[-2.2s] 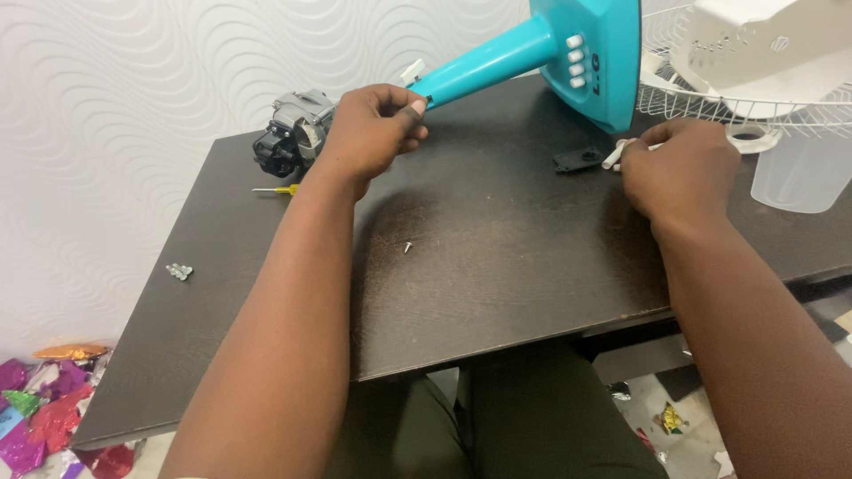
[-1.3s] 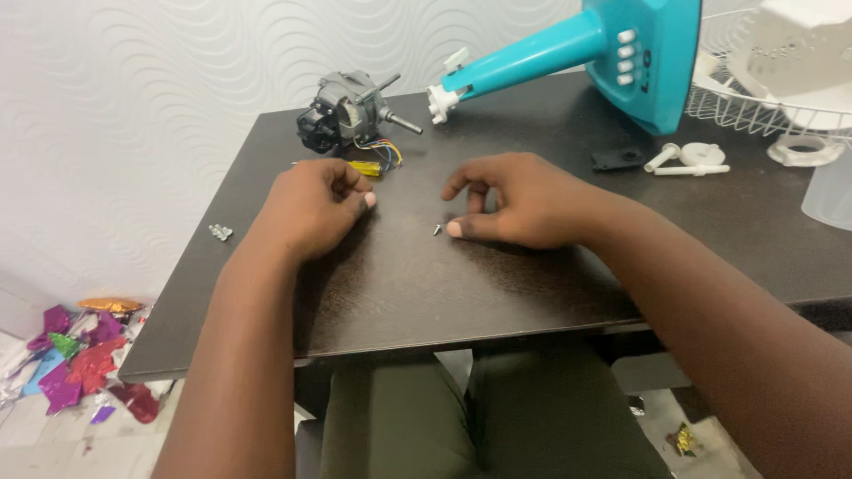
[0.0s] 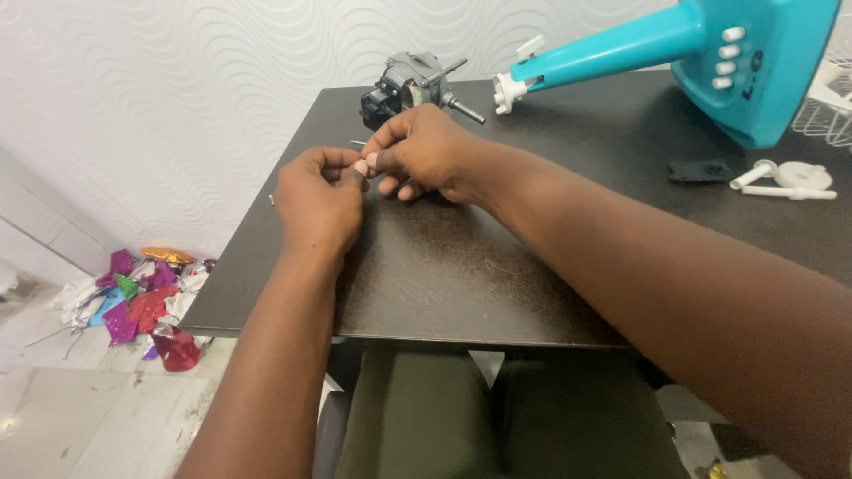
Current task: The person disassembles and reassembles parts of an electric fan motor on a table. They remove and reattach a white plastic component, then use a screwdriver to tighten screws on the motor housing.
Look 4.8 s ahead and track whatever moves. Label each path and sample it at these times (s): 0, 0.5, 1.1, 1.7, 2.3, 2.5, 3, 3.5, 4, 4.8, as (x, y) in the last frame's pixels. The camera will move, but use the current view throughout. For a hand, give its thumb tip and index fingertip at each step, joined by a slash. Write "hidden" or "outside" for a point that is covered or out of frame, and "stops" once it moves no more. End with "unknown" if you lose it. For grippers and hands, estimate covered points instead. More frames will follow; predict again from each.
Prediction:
yellow-handled screwdriver: (358, 142) (358, 142) (358, 142) (358, 142) (411, 129) (416, 102) (431, 71) (418, 71) (436, 75) (434, 74)
small silver screw: (366, 165) (348, 161) (267, 203) hidden hidden hidden hidden hidden hidden hidden
left hand: (357, 165)/(357, 164) (346, 165)/(341, 171) (265, 203)/(260, 209) (261, 202)/(253, 203) (345, 62)/(347, 63) (353, 75)/(359, 84) (377, 76)/(382, 100) (388, 78)/(395, 101) (375, 80)/(382, 92) (367, 50)/(378, 89)
right hand: (370, 158)/(367, 160) (369, 168)/(355, 165) (372, 173)/(357, 166) (402, 129)/(397, 121) (424, 134)/(425, 128) (435, 109)/(435, 105) (455, 64)/(456, 95) (436, 62)/(449, 112) (405, 96)/(447, 109) (404, 115)/(447, 109)

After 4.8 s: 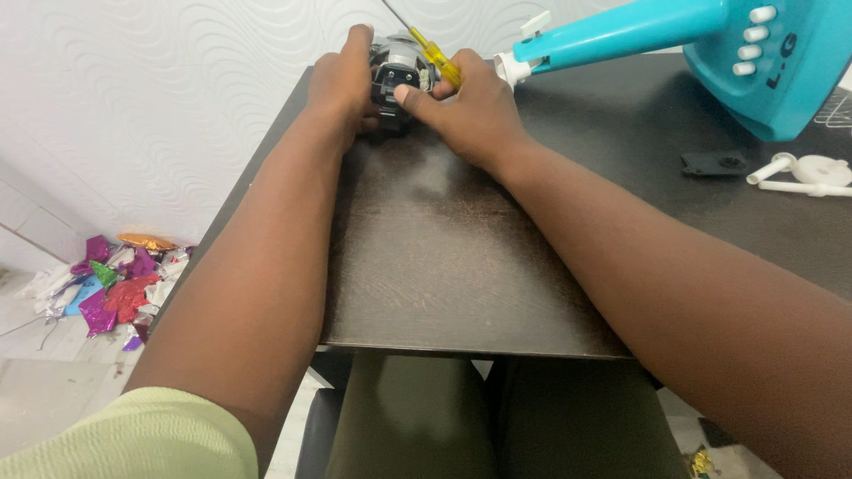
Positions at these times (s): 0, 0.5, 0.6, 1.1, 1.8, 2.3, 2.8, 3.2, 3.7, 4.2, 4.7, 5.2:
grey fan motor with black gearbox: (397, 80) (396, 84) (396, 83) (395, 82) (391, 73) (391, 79) (399, 87) (400, 97) (400, 111) (400, 110) (396, 105) (393, 106)
yellow-handled screwdriver: (434, 53) (421, 61) (420, 60) (444, 46) (442, 33) (440, 32) (444, 34) (435, 39) (437, 47) (428, 37) outside (424, 25)
left hand: (363, 25)/(375, 69) (363, 34)/(376, 76) (367, 34)/(381, 74) (357, 22)/(372, 65) (356, 22)/(366, 74) (355, 17)/(377, 52) (364, 28)/(381, 71) (367, 33)/(383, 70) (369, 54)/(381, 75) (361, 52)/(377, 69) (348, 42)/(353, 63) (337, 53)/(346, 66)
right hand: (402, 98)/(447, 93) (383, 132)/(438, 96) (382, 134)/(439, 96) (400, 121)/(448, 89) (394, 120)/(443, 86) (397, 122)/(443, 89) (413, 118)/(448, 86) (408, 121)/(439, 89) (415, 119)/(442, 95) (416, 89)/(429, 108) (447, 45)/(449, 103) (443, 83)/(446, 96)

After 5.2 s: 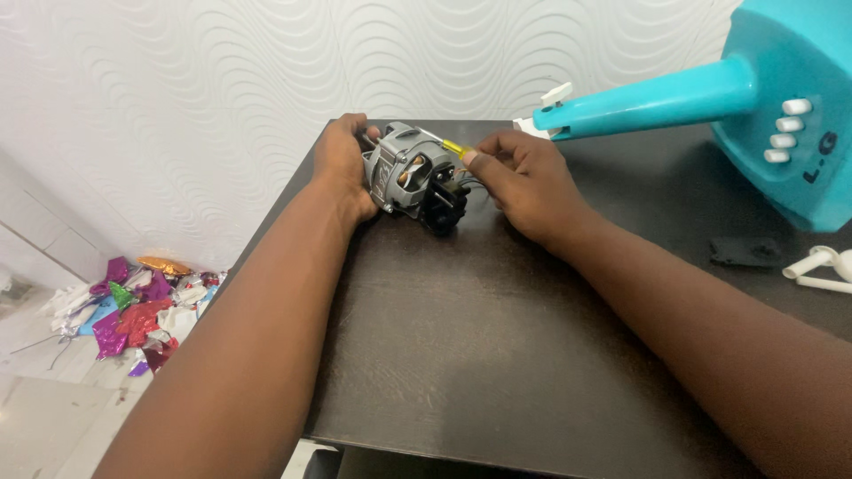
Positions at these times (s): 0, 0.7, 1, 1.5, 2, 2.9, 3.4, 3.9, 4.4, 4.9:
grey fan motor with black gearbox: (413, 174) (405, 170) (404, 169) (404, 169) (406, 168) (403, 166) stops
yellow-handled screwdriver: (455, 149) (469, 157) (471, 154) (470, 157) (467, 154) (466, 152) (468, 162) (459, 160) (469, 164) (480, 170)
left hand: (360, 115)/(368, 129) (338, 112)/(352, 128) (335, 111)/(349, 130) (335, 112)/(352, 128) (339, 111)/(354, 127) (336, 111)/(352, 128) (320, 110)/(344, 123) (320, 113)/(342, 130) stops
right hand: (465, 156)/(467, 166) (490, 160)/(482, 178) (490, 155)/(483, 176) (488, 157)/(482, 181) (475, 145)/(482, 187) (475, 150)/(496, 181) (482, 157)/(496, 186) (467, 161)/(494, 180) (473, 150)/(482, 172) (477, 184)/(480, 147)

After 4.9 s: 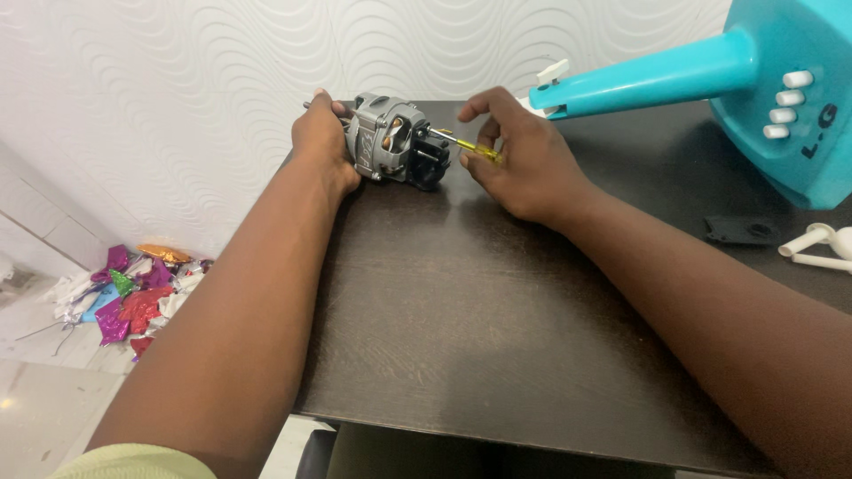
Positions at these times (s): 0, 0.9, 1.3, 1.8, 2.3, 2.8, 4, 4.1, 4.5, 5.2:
yellow-handled screwdriver: (474, 148) (473, 146) (489, 119) (478, 115) (476, 106) stops
left hand: (317, 92)/(337, 110) (320, 91)/(338, 109) (328, 90)/(344, 109) (336, 88)/(349, 107) stops
right hand: (471, 161)/(474, 124) (463, 153)/(463, 139) (475, 149)/(482, 149) (443, 130)/(451, 144) (449, 131)/(453, 140) (444, 137)/(452, 140) (448, 134)/(451, 141) stops

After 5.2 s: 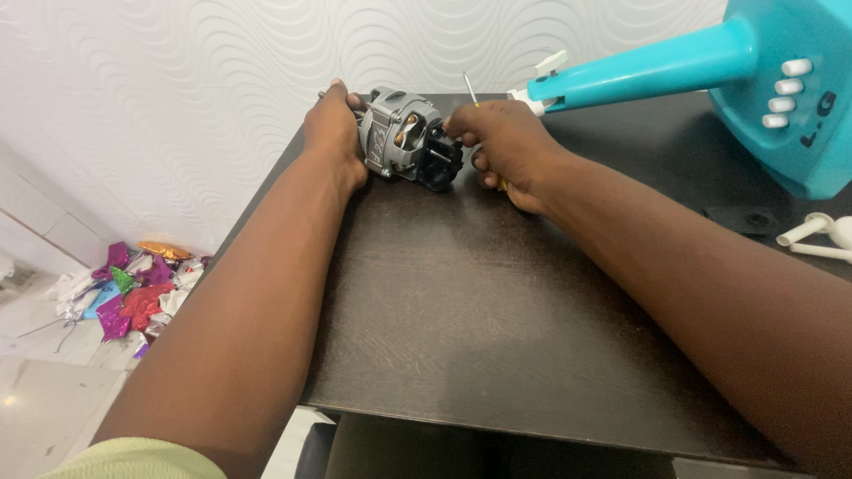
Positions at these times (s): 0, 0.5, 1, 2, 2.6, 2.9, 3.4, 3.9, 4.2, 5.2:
yellow-handled screwdriver: (474, 101) (476, 105) (472, 99) (481, 105) (496, 103) (498, 107) (466, 114) (421, 184) (422, 188) (489, 90)
left hand: (334, 82)/(348, 101) (335, 83)/(348, 101) (335, 82)/(350, 100) (334, 81)/(351, 96) (318, 87)/(341, 101) stops
right hand: (450, 128)/(454, 137) (448, 128)/(450, 137) (453, 128)/(456, 138) (448, 132)/(456, 133) (472, 130)/(464, 123) (477, 124)/(473, 125) (439, 132)/(430, 129) (404, 213)/(408, 204) (405, 223)/(409, 210) (483, 111)/(469, 94)

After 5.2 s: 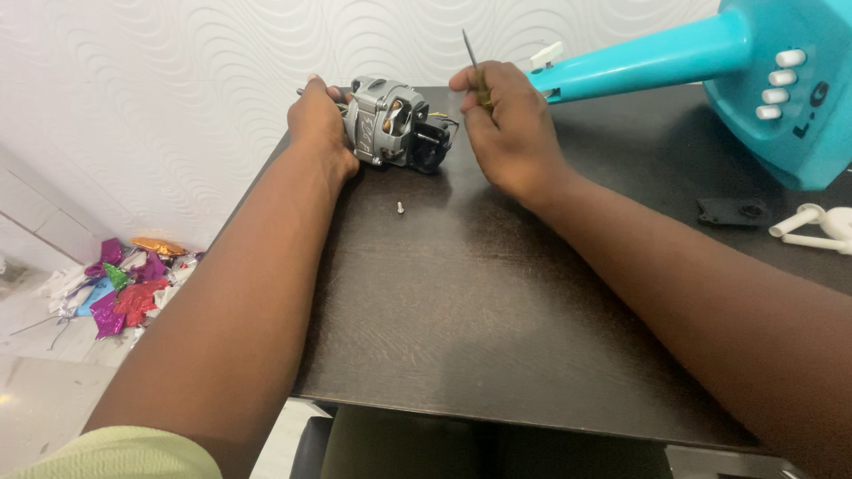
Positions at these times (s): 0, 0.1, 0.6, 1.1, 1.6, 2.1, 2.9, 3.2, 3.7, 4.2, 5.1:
yellow-handled screwdriver: (481, 84) (481, 87) (449, 114) (462, 119) (455, 123) (470, 118) (467, 120) (467, 119) (470, 124) stops
right hand: (475, 105)/(460, 88) (466, 95)/(452, 73) (461, 113)/(469, 115) (474, 118)/(487, 128) (464, 121)/(477, 134) (471, 121)/(486, 111) (458, 132)/(476, 121) (473, 130)/(479, 114) (464, 135)/(484, 124) (467, 144)/(471, 124) (461, 137)/(463, 124)

